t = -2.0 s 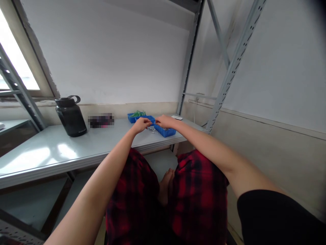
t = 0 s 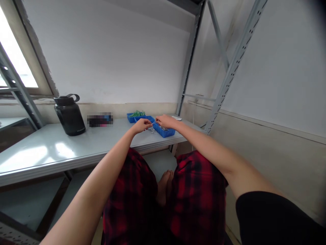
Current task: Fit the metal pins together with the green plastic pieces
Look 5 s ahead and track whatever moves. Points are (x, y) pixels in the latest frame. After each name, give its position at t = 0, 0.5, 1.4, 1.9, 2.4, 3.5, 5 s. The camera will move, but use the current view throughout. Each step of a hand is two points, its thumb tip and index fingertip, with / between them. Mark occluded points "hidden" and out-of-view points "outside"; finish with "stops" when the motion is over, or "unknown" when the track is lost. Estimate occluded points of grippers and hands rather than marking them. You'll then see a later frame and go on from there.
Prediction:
left hand: (154, 125)/(152, 127) (152, 123)/(151, 125) (148, 129)/(147, 130) (144, 130)/(144, 132) (144, 131)/(143, 133) (151, 127)/(150, 128) (152, 125)/(151, 127)
right hand: (158, 123)/(157, 124) (157, 124)/(157, 125) (166, 123)/(166, 124) unknown

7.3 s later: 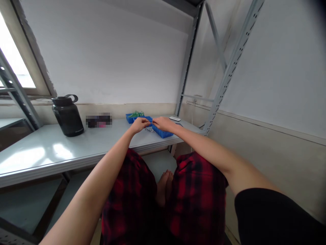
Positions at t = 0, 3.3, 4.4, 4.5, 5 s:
thin metal pin: hidden (143, 120) (148, 121) stops
left hand: (152, 124)/(150, 125) (145, 120)/(145, 125) stops
right hand: (154, 124)/(154, 125) (144, 122)/(142, 121) (151, 122)/(150, 124) (152, 122)/(152, 124) (154, 123)/(154, 125)

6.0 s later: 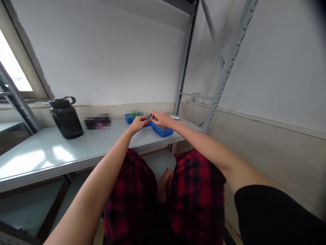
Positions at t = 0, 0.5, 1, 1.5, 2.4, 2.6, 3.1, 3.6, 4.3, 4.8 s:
right hand: (151, 121)/(150, 119) (153, 124)/(153, 124) stops

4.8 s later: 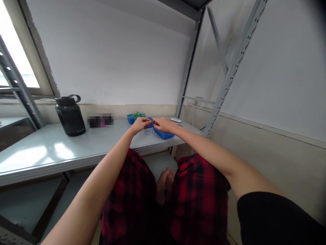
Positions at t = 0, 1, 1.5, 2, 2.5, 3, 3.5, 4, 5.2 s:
left hand: (153, 122)/(153, 123) (154, 125)/(153, 128) (154, 124)/(153, 126) (153, 123)/(152, 126) (151, 123)/(151, 125) (149, 123)/(150, 125) (146, 129)/(146, 130) (141, 133)/(144, 132) (151, 127)/(153, 127)
right hand: (155, 126)/(154, 126) (154, 125)/(152, 125) (156, 123)/(156, 125) (156, 123)/(157, 125) (157, 123)/(158, 125) (158, 123)/(159, 125) (167, 125)/(166, 127) (167, 129)/(168, 129) (157, 128)/(155, 127)

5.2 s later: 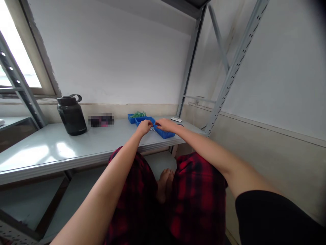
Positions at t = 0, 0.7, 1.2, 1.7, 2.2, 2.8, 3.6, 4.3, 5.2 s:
left hand: (152, 126)/(153, 126) (153, 121)/(155, 123) (153, 121)/(154, 123) (154, 120)/(155, 122) (154, 119)/(156, 119) (155, 123)/(155, 122) (152, 119)/(153, 120) (155, 118)/(155, 119) (153, 121)/(154, 122)
right hand: (157, 127)/(156, 126) (157, 122)/(157, 123) (159, 122)/(160, 125) (158, 123)/(160, 126) (155, 123)/(154, 124) (156, 122)/(156, 124) (163, 116)/(162, 118) (155, 119)/(155, 121) (159, 121)/(158, 123)

